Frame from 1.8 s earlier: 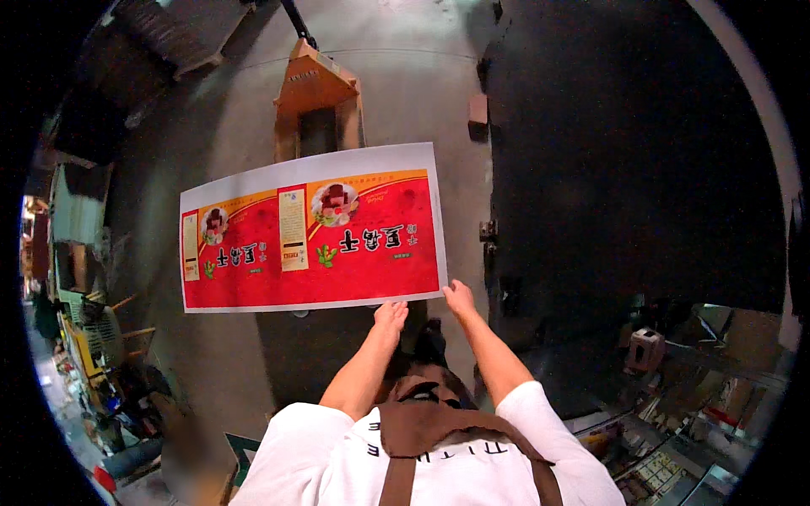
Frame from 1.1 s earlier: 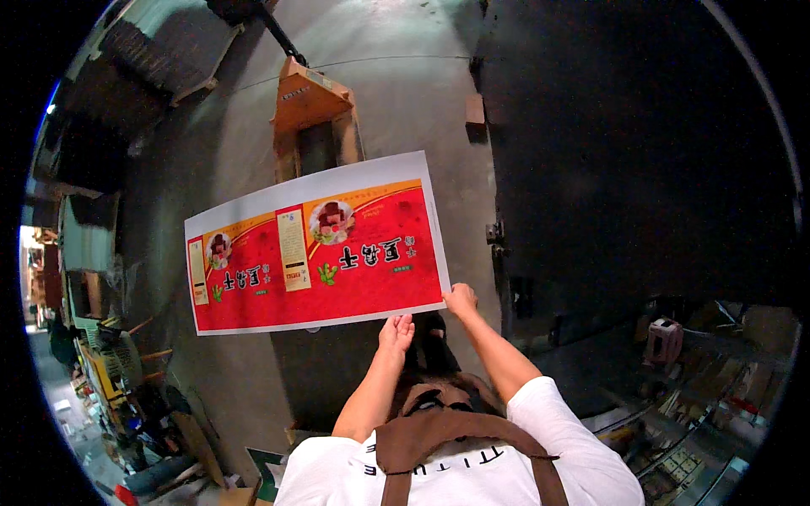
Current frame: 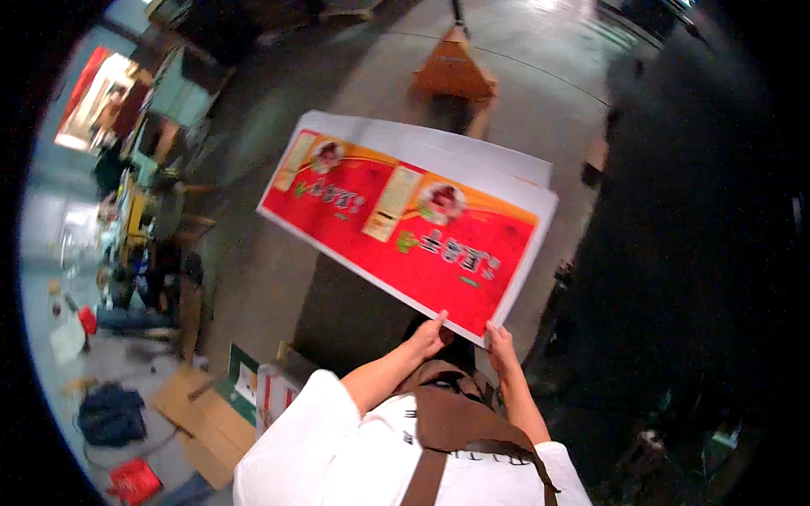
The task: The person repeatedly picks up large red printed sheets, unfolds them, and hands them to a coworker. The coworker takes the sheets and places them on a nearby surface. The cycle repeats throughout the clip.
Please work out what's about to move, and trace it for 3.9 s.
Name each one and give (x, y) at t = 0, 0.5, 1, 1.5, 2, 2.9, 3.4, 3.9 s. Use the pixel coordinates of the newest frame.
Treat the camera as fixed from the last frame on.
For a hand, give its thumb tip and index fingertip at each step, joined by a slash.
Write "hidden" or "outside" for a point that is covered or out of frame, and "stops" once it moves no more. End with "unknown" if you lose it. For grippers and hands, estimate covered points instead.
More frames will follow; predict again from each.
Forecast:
bunch of red printed sheets: (390, 213) (384, 205) (364, 196) (366, 194) (363, 204) (337, 232) (337, 220) (334, 228)
left hand: (445, 311)/(454, 312) (285, 226)/(278, 225) (270, 199)/(269, 205) (271, 194)/(271, 203) (279, 186)/(278, 193) (230, 187)/(235, 191) (242, 178)/(244, 182) (238, 174)/(245, 177)
right hand: (488, 324)/(484, 323) (503, 333)/(500, 334) (503, 342)/(499, 344) (478, 315)/(477, 327) (474, 296)/(470, 303) (558, 361)/(553, 354) (551, 362)/(546, 359) (522, 393)/(521, 389)

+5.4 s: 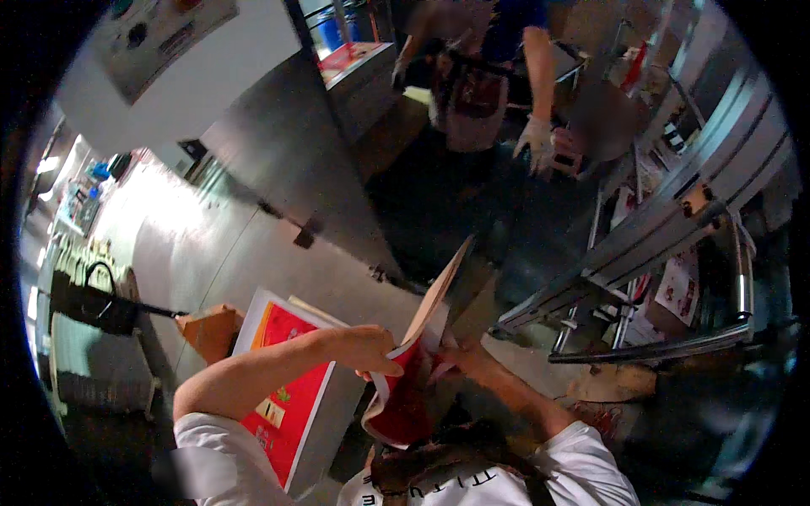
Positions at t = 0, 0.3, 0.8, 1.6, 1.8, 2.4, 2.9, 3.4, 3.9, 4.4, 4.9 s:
bunch of red printed sheets: (408, 395) (446, 340) (457, 184) (466, 125) (472, 116) (393, 23) (393, 23) (393, 23) hidden hidden hidden
bunch of red printed sheets: (272, 405) (272, 405) (272, 405) (272, 405) (272, 405) (272, 405) (272, 405) (272, 405) (272, 405) (272, 405) (256, 392)
left hand: (401, 371)/(374, 369) (448, 314)/(429, 317) (454, 173)/(439, 180) (459, 116)/(443, 126) (443, 107)/(433, 116) (457, 33)/(474, 45) outside/(672, 55) outside (342, 390)/(346, 387) (357, 378)/(360, 374) (356, 369)/(365, 364)
right hand: (443, 354)/(438, 352) (483, 310)/(479, 315) (498, 220)/(497, 230) (500, 148)/(501, 158) (513, 147)/(515, 157) (493, 207)/(490, 215) (454, 247)/(453, 253) (416, 301)/(419, 303) (365, 333)/(369, 329) (358, 332)/(362, 328) (350, 330)/(358, 327)

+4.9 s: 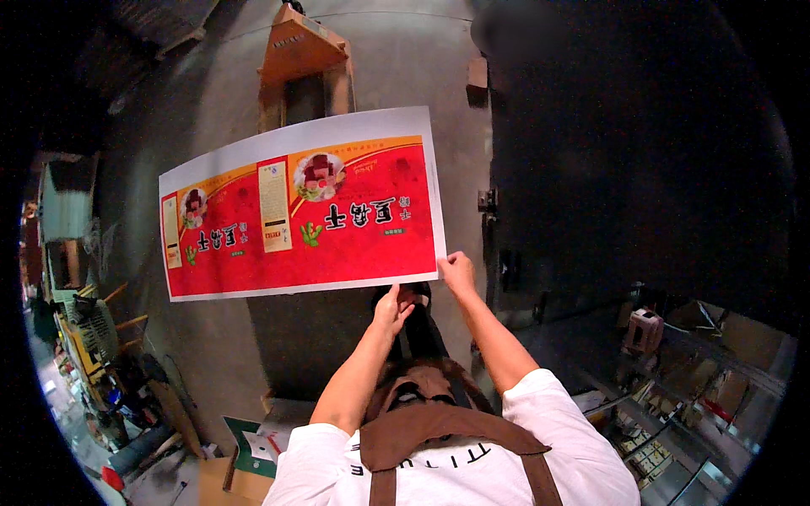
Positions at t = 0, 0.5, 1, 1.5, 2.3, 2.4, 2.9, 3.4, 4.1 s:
bunch of red printed sheets: (281, 210) (269, 222) (247, 216) (184, 211) (151, 201) (160, 201) (195, 216) (172, 240) (156, 252)
left hand: (396, 285)/(405, 287) (358, 278)/(365, 271) (251, 290)/(258, 296) (169, 270)/(166, 272) (147, 250)/(156, 255) (154, 234)/(165, 240) (176, 214)/(183, 221) (91, 245)/(101, 234) (122, 264)/(129, 260)
right hand: (441, 258)/(448, 261) (438, 269)/(433, 270) (444, 290)/(442, 289) (446, 304)/(450, 302) (395, 260)/(409, 271) (374, 239)/(388, 251) (348, 195)/(354, 203) (501, 228)/(483, 224) (440, 264)/(437, 268)

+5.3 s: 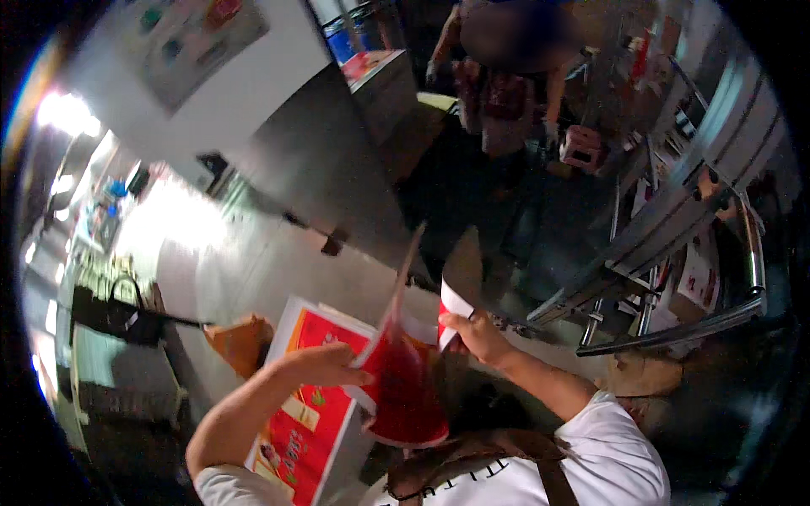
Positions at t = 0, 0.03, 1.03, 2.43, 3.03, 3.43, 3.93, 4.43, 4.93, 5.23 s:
bunch of red printed sheets: (408, 379) (423, 370) (513, 166) (421, 46) hidden hidden hidden hidden hidden hidden
bunch of red printed sheets: (304, 411) (304, 411) (304, 411) (304, 411) (304, 411) (304, 411) (317, 437) (318, 437) (333, 424) (335, 407)
left hand: (369, 382)/(349, 379) (391, 367)/(369, 363) (494, 137)/(478, 144) (410, 426)/(407, 427) (379, 398)/(387, 397) (379, 400)/(385, 397) (384, 393)/(392, 390) (374, 387)/(385, 379) (380, 443)/(393, 440) outside
right hand: (444, 318)/(444, 320) (459, 310)/(459, 310) (545, 157)/(549, 167) (511, 350)/(516, 350) (400, 344)/(405, 343) (391, 344)/(394, 338) (388, 339)/(391, 337) (369, 342)/(377, 345) (402, 354)/(405, 357) (405, 347)/(412, 350)

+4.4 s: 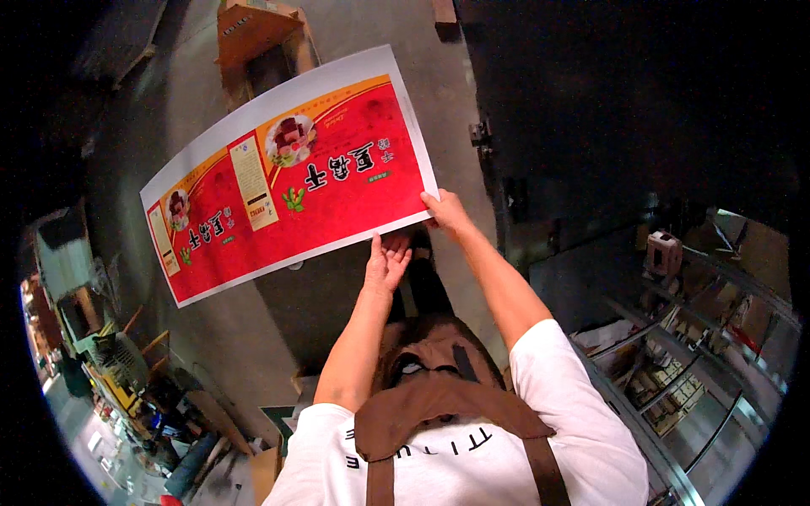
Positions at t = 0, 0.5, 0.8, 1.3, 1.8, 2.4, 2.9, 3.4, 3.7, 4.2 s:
bunch of red printed sheets: (259, 187) (236, 201) (246, 188) (150, 209) (138, 201) (72, 224) hidden (94, 354) hidden outside
left hand: (376, 234)/(392, 234) (326, 286)/(338, 287) (203, 295)/(201, 297) (164, 268)/(169, 272) (157, 271)/(160, 274) (120, 252)/(130, 249) (64, 275)/(71, 259) (89, 246)/(103, 241) (63, 304)/(64, 282) (439, 468)/(402, 429)
right hand: (422, 193)/(423, 198) (437, 236)/(433, 234) (448, 234)/(447, 236) (436, 237)/(443, 239) (443, 239)/(441, 240) (378, 184)/(389, 197) (554, 185)/(531, 175) (171, 160)/(200, 188) (210, 379)/(241, 372) (523, 359)/(504, 352)

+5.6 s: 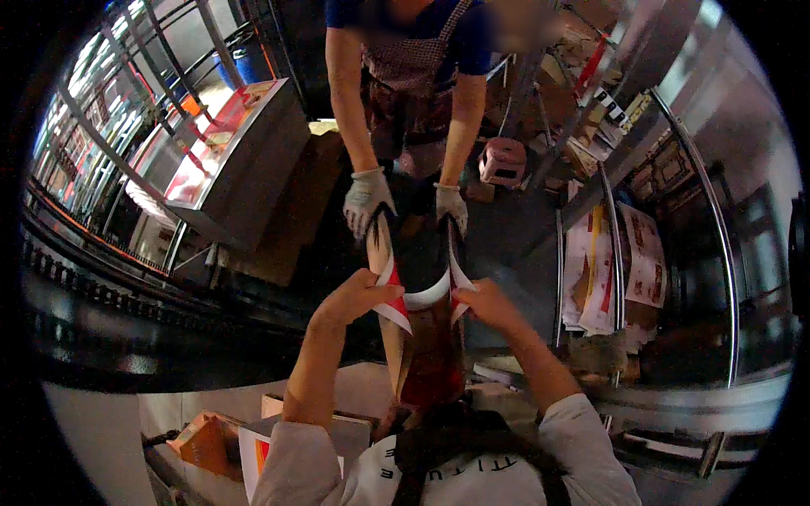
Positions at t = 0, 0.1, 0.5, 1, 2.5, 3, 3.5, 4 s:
bunch of red printed sheets: (428, 342) (421, 330) (384, 234) outside hidden hidden hidden hidden
bunch of red printed sheets: (256, 458) (256, 458) (256, 458) (256, 458) (256, 458) outside outside (339, 499)
left hand: (408, 295)/(389, 293) (406, 288)/(388, 288) (337, 208)/(327, 199) outside (375, 504)/(378, 500) (364, 494)/(371, 488) outside/(377, 497) outside
right hand: (456, 295)/(462, 307) (459, 285)/(464, 299) (483, 241)/(487, 245) (380, 404)/(381, 400) (350, 452)/(353, 447) (340, 458)/(349, 455) (348, 474)/(355, 472) (388, 471)/(393, 465)

